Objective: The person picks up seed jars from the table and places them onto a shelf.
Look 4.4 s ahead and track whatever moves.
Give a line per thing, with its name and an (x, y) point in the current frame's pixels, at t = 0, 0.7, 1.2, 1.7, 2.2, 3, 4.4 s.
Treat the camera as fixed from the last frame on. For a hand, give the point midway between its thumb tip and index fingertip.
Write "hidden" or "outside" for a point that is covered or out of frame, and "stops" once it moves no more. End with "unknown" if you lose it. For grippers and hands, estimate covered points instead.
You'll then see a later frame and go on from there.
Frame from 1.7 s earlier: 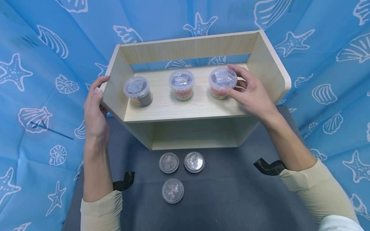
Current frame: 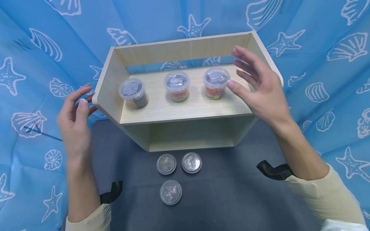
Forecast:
left hand: (91, 92) (101, 117) (125, 135) (146, 154) (162, 170) (174, 186) (177, 191)
right hand: (236, 67) (273, 61) (282, 66) (275, 73) stops

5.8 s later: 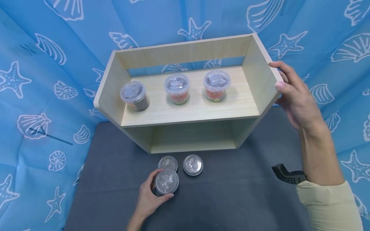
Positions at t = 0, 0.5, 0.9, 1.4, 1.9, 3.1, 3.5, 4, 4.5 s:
clear lidded jar of dark seeds: (166, 182) (163, 172) (162, 163) (162, 152) (161, 145) (164, 144) stops
left hand: (171, 180) (168, 170) (166, 162) (165, 151) (164, 144) (165, 143) (164, 143) (161, 150) (161, 157)

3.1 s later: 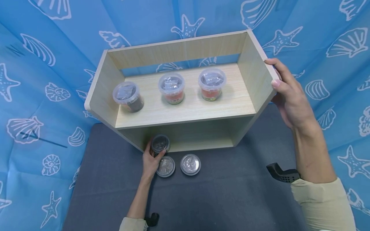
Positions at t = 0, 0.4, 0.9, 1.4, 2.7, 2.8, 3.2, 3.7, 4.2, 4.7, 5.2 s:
clear lidded jar of dark seeds: (165, 167) (165, 167) (165, 167) (165, 167) (165, 166) (164, 167) (162, 165) (168, 158) (175, 151) (181, 144) (185, 140)
left hand: (162, 144) (160, 144) (158, 150) (158, 158) (168, 165) (167, 165) (166, 163) (171, 156) (177, 150) (183, 143) (188, 139)

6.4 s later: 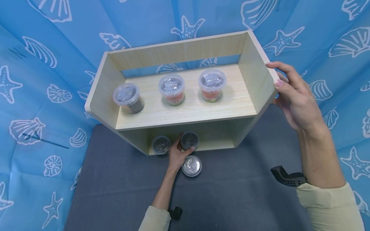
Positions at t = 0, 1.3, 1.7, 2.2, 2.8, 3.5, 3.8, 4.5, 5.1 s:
clear lidded jar of dark seeds: (191, 166) (191, 166) (191, 166) (191, 166) (193, 166) (204, 164) (211, 161) (220, 148) (220, 141)
left hand: (192, 140) (187, 150) (187, 157) (193, 164) (197, 165) (209, 163) (214, 159) (224, 146) (223, 139)

